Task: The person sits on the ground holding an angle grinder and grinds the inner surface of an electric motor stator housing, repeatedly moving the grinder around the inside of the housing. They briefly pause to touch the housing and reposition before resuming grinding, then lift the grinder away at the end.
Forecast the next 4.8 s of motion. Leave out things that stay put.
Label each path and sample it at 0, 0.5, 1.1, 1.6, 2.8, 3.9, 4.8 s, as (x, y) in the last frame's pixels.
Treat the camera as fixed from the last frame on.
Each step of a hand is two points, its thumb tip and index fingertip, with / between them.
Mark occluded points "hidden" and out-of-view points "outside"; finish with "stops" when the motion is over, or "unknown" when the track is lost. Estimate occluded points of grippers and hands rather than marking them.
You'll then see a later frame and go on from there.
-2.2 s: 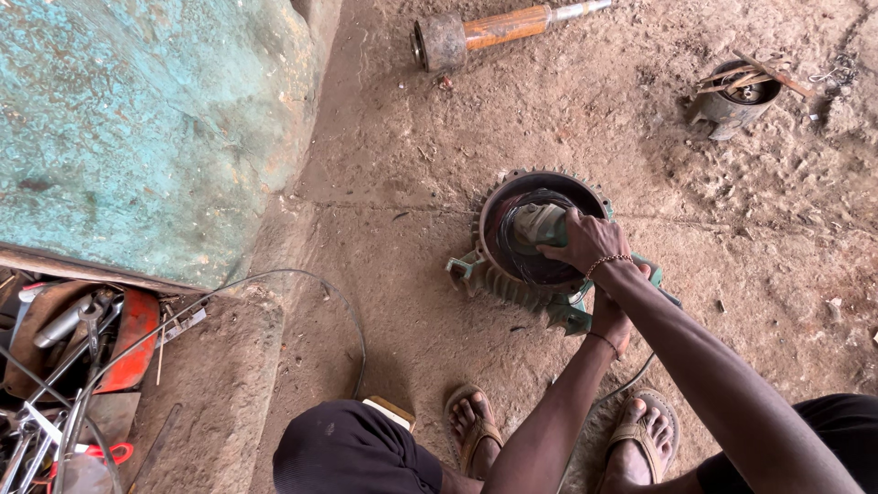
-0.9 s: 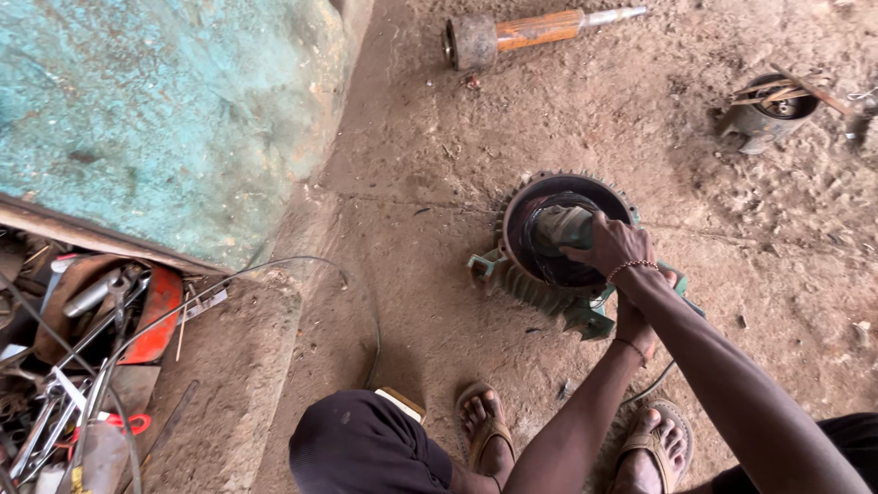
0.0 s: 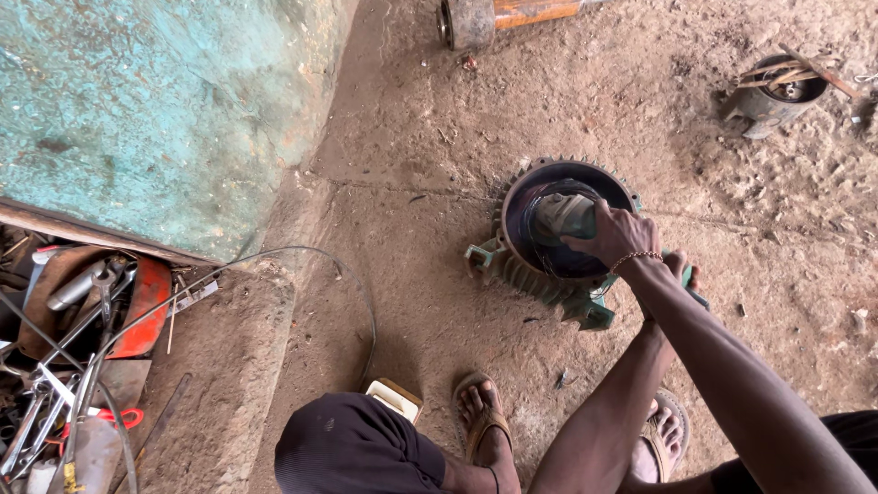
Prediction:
left hand: (700, 253)/(697, 252) (702, 271)/(702, 268) (677, 261)/(676, 272) (666, 265)/(677, 267) (662, 264)/(672, 263) (653, 256)/(674, 268) (654, 257)/(676, 252)
right hand: (560, 244)/(599, 211) (558, 244)/(599, 212) (557, 242)/(600, 222) (554, 243)/(601, 233) stops

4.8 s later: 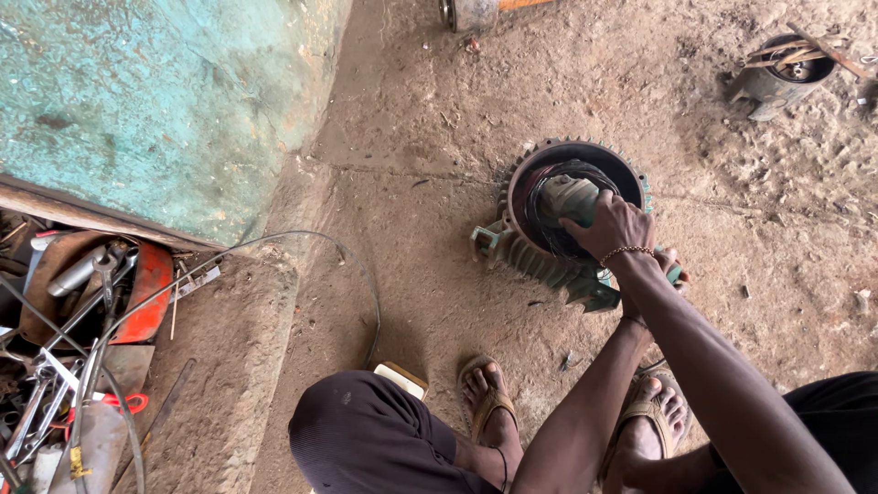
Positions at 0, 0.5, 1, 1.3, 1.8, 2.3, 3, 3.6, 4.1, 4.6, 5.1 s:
green angle grinder: (594, 214) (593, 216) (592, 215) (591, 213) (591, 213) (666, 190) (810, 145) (841, 168) (862, 183) (852, 160) (852, 168)
finned motor stator housing: (572, 214) (572, 214) (572, 214) (572, 214) (572, 214) (572, 214) (572, 214) (575, 231) (587, 265) (578, 267) (573, 268)
left hand: (657, 236)/(679, 231) (663, 241)/(677, 246) (660, 245)/(675, 248) (658, 247)/(674, 249) (658, 252)/(674, 252) (744, 278)/(719, 264) (557, 233)/(535, 199) (511, 292)/(500, 269) (587, 316)/(578, 286) (555, 320)/(543, 277) (543, 323)/(537, 277)
right hand: (561, 223)/(605, 210) (559, 222)/(604, 206) (556, 218)/(604, 204) (556, 218)/(604, 204) (557, 221)/(604, 202) (628, 205)/(684, 189) (786, 143)/(836, 129) unknown

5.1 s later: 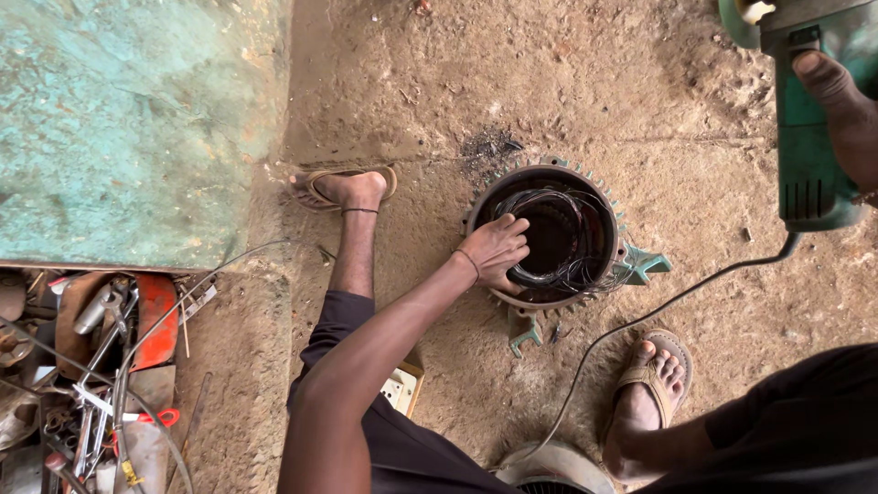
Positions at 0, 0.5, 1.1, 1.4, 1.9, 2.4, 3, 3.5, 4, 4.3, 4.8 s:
green angle grinder: (815, 93) (779, 108) (621, 235) (607, 232) (597, 231) (595, 229) (595, 223) (595, 222) (595, 222) (590, 225) (587, 228)
left hand: (515, 297)/(505, 252) (606, 292)/(579, 246) (728, 318)/(675, 250) (710, 301)/(685, 262) (702, 294)/(671, 255) (695, 288)/(659, 246) (693, 282)/(665, 244) (696, 275)/(671, 242) (699, 275)/(669, 242) (697, 277)/(670, 243) (699, 282)/(673, 248)
right hand: (802, 65)/(790, 49) (752, 99)/(761, 70) (592, 262)/(628, 229) (580, 256)/(617, 227) (570, 253)/(610, 228) (570, 250)/(608, 224) (570, 244)/(607, 218) (569, 242)/(605, 217) (568, 244)/(604, 215) (568, 245)/(603, 216) (566, 251)/(600, 216)

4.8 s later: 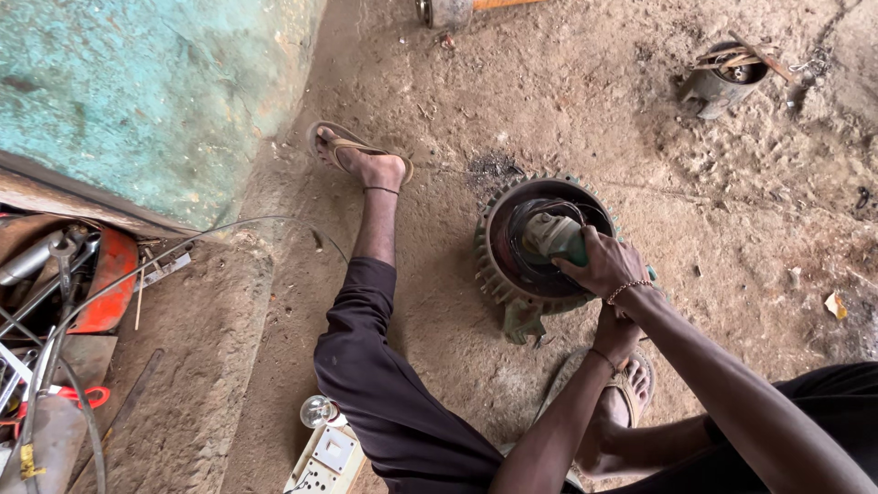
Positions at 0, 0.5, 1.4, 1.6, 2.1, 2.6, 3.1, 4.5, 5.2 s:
left hand: (661, 299)/(640, 272) (663, 300)/(651, 280) (663, 303)/(648, 280) (662, 304)/(651, 282) (662, 307)/(650, 281) (660, 280)/(665, 282) (653, 282)/(659, 279) (662, 289)/(662, 282) (664, 292)/(659, 285)

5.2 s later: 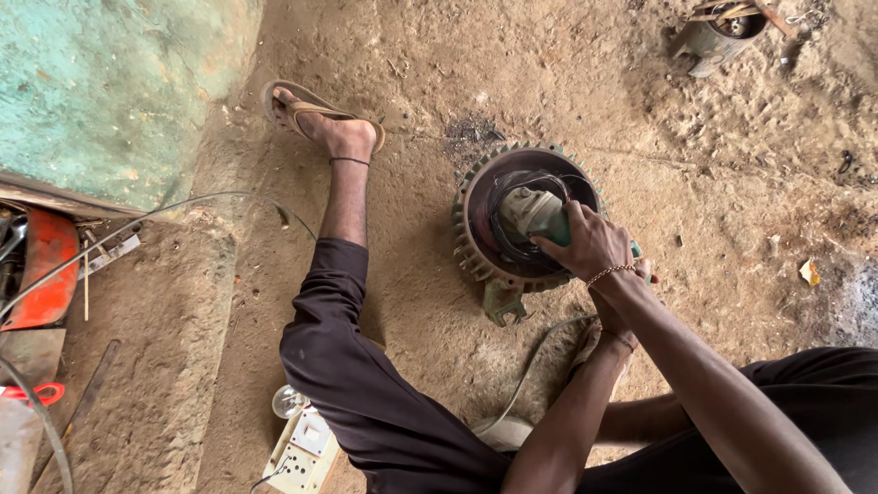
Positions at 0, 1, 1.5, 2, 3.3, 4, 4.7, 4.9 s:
left hand: (638, 264)/(634, 256) (643, 263)/(643, 258) (642, 261)/(640, 253) (637, 261)/(640, 255) (629, 259)/(640, 258) (620, 257)/(642, 259) (631, 260)/(641, 263) (640, 259)/(643, 263)

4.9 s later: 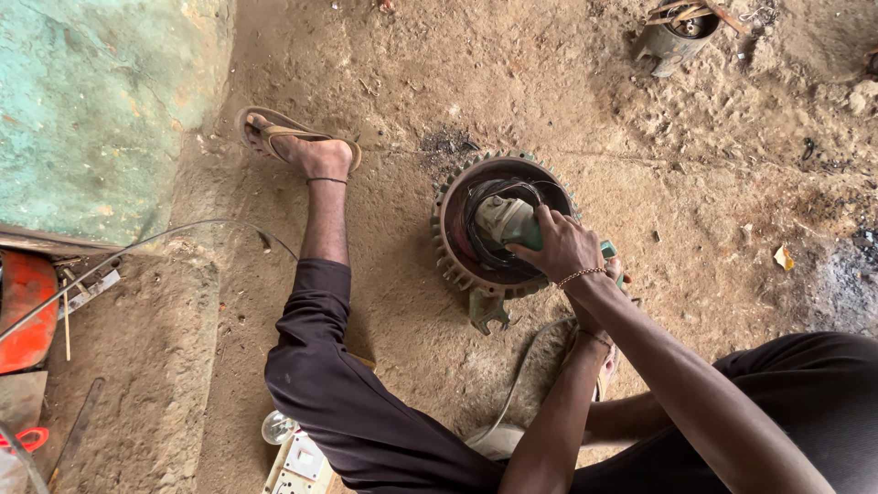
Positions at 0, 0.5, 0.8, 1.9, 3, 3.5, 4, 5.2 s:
left hand: (614, 262)/(618, 265) (609, 261)/(615, 263) (591, 263)/(613, 264) (596, 264)/(610, 265) (607, 264)/(617, 263) (607, 264)/(614, 262) (605, 265)/(610, 262) (600, 264)/(600, 260)

